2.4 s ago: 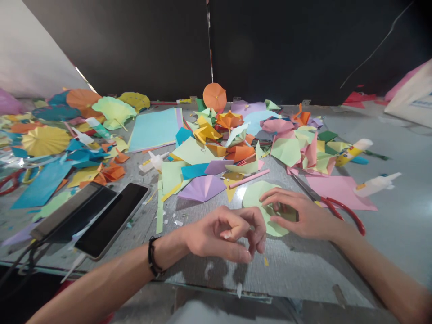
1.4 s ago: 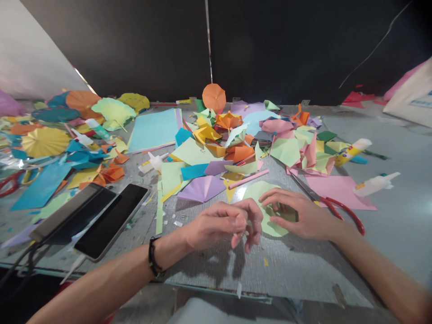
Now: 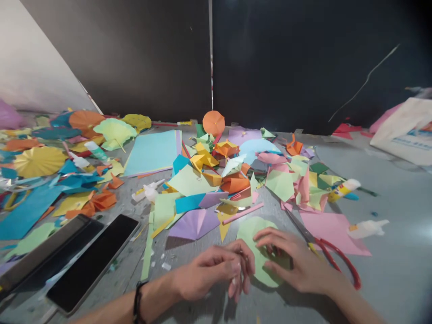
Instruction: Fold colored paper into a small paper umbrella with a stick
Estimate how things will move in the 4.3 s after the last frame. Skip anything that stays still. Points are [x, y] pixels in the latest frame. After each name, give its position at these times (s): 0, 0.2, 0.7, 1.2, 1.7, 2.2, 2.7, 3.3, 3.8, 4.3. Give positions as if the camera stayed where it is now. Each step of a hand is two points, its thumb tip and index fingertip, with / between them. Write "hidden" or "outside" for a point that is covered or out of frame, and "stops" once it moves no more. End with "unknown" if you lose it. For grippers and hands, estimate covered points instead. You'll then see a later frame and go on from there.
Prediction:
left hand: [241, 261]/[228, 299] [236, 246]/[228, 281] [232, 238]/[231, 269] [238, 259]/[242, 260] [237, 268]/[234, 267] [237, 244]/[239, 270] [238, 248]/[243, 258] [239, 260]/[234, 259] [236, 241]/[238, 257] [189, 256]/[175, 273]
right hand: [265, 264]/[257, 252] [266, 267]/[257, 252] [267, 266]/[258, 252] [266, 264]/[257, 252] [266, 264]/[258, 253] [266, 264]/[257, 253] [265, 264]/[257, 253] [266, 264]/[258, 254] [266, 264]/[259, 254] [274, 270]/[267, 262]

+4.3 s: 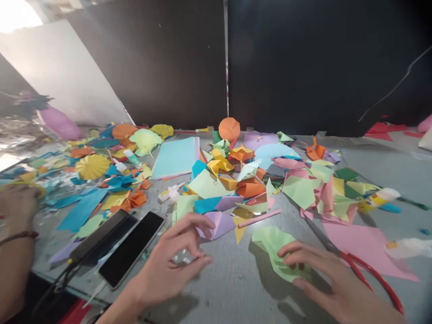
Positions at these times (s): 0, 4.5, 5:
light green pleated paper circle: [279, 253] [273, 236] [276, 253]
thin roll of tape: hidden [136, 173] [181, 199]
left hand: [208, 253]/[196, 266] [140, 173]/[134, 178] unknown
right hand: [291, 279]/[283, 270] [281, 236]/[277, 237] [274, 278]/[263, 271]

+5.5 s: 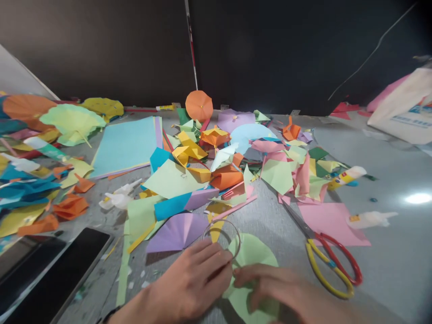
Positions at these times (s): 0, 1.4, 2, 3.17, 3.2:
light green pleated paper circle: hidden [252, 279] [247, 287] [247, 293] [247, 294]
left hand: [232, 275]/[232, 281] [226, 269]/[234, 271] [225, 259]/[234, 249] [220, 265]/[235, 241] [220, 266]/[236, 241]

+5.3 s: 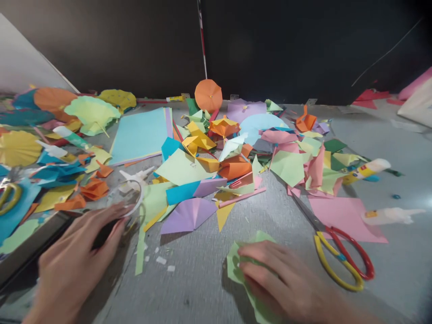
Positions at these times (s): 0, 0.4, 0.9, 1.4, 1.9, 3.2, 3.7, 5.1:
light green pleated paper circle: [255, 274] [253, 278] [255, 269] [251, 275] [255, 270] [248, 272] [247, 272] [245, 268]
thin roll of tape: [126, 202] [127, 214] stops
left hand: [123, 220]/[127, 211] [123, 225]/[124, 219] [229, 265]/[237, 274] [236, 280]/[229, 281] [237, 282]/[235, 275] [235, 280]/[237, 274] [235, 270]/[236, 271] [237, 268]/[233, 275]
right hand: [252, 275]/[242, 272] [251, 273]/[242, 270] [247, 255]/[243, 260] [240, 237]/[243, 247] [237, 232]/[237, 239] [241, 234]/[236, 242] stops

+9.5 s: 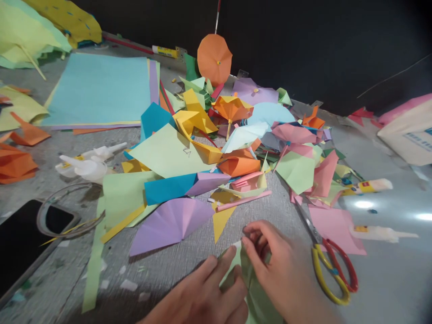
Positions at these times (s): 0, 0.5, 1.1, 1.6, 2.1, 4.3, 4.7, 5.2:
light green pleated paper circle: [250, 286] [251, 286] [252, 287] [246, 295] [250, 305] [254, 306] [251, 305] [248, 301]
right hand: [249, 237]/[245, 238] [249, 237]/[249, 237] [259, 252]/[258, 253] [264, 293]/[254, 299] [250, 307]/[245, 306] unknown

